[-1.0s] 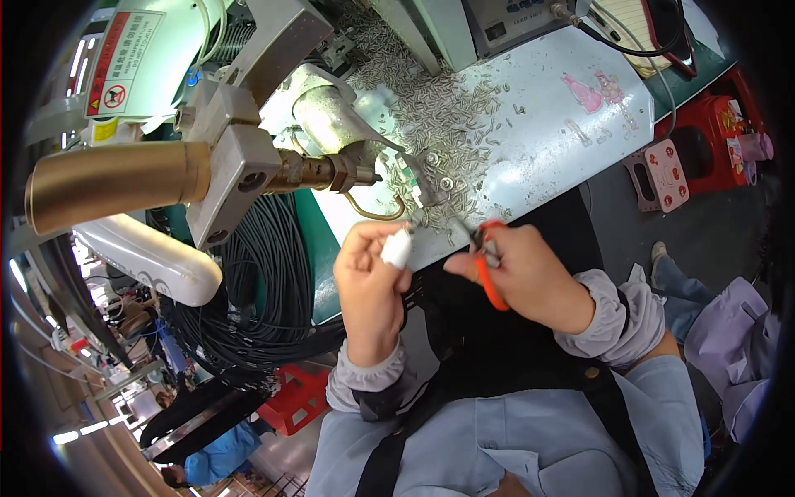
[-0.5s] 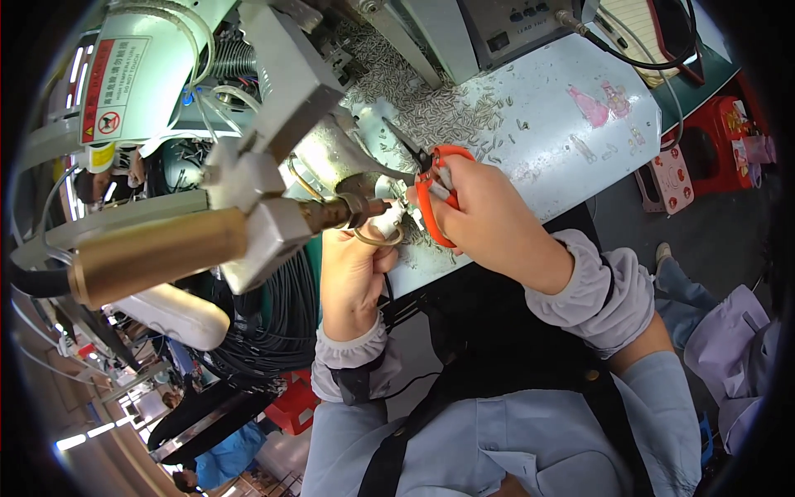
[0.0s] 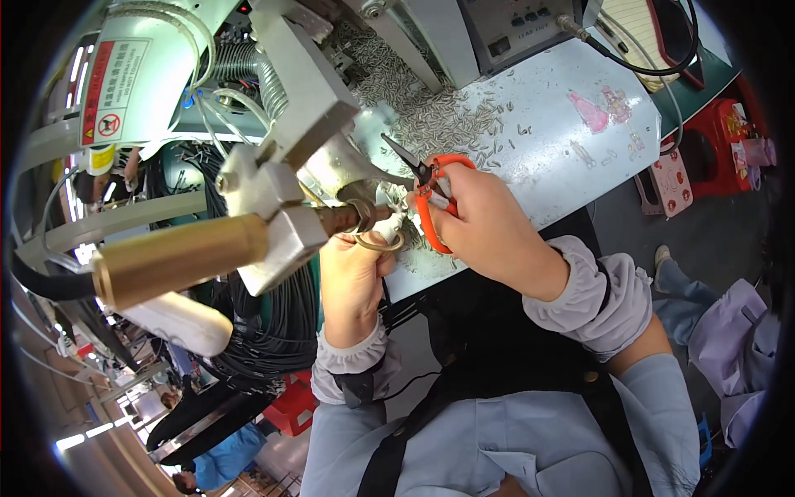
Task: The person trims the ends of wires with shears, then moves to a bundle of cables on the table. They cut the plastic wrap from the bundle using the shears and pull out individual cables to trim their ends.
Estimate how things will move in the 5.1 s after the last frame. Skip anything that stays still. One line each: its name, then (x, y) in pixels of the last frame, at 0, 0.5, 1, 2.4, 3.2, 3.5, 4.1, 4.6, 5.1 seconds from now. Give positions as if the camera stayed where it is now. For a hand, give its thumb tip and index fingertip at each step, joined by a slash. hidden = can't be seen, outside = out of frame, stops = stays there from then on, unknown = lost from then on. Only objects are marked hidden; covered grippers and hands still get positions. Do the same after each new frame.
orange-handled shears: (430, 186) (518, 263) (470, 300) (297, 264) (275, 220) (270, 386) (301, 395) (610, 213) (302, 401)
loose bunch of black cables with metal connectors: (283, 357) (283, 357) (283, 357) (244, 398) (254, 404) (227, 395) (198, 394) outside (230, 413)
left hand: (382, 222)/(389, 215) (322, 270)/(282, 263) (356, 314)/(317, 292) (189, 457)/(181, 460) (202, 456)/(179, 443) (213, 400)/(197, 379) (202, 389)/(194, 371) (559, 462)/(578, 456) (226, 414)/(215, 389)
right hand: (420, 201)/(440, 202) (472, 256)/(483, 257) (440, 300)/(453, 302) (300, 271)/(293, 260) (278, 225)/(271, 220) (263, 389)/(258, 375) (297, 418)/(285, 381) (563, 261)/(549, 237) (302, 421)/(295, 399)

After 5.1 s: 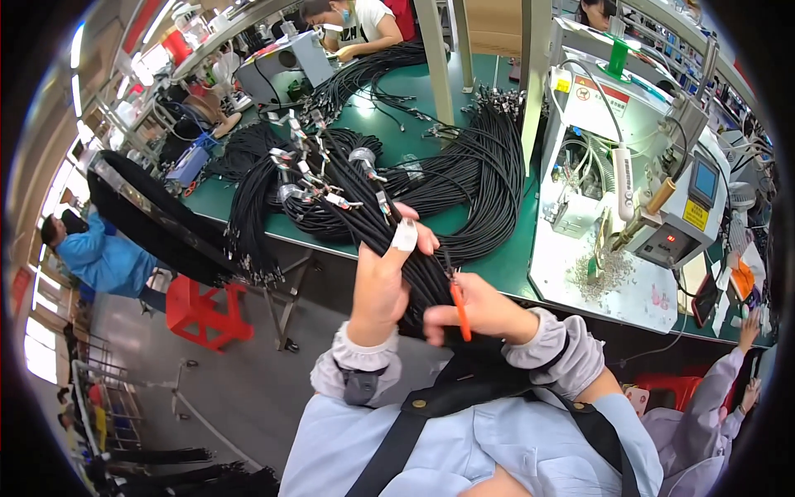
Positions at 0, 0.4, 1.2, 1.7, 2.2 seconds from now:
orange-handled shears: (457, 296) (498, 289) (495, 297) (486, 287) (473, 320)
loose bunch of black cables with metal connectors: (383, 236) (433, 225) (400, 248) (429, 216) (441, 231)
black cable bundle tied with plastic wrap: (363, 159) (317, 140) (414, 114) (412, 128) (412, 128)
left hand: (413, 229)/(415, 209) (345, 163)/(348, 152) (402, 120)/(407, 121) (320, 135)/(327, 140) (460, 240)/(472, 220)
right hand: (433, 310)/(431, 293) (463, 292)/(468, 276) (463, 305)/(461, 284) (453, 284)/(454, 277) (446, 304)/(441, 307)

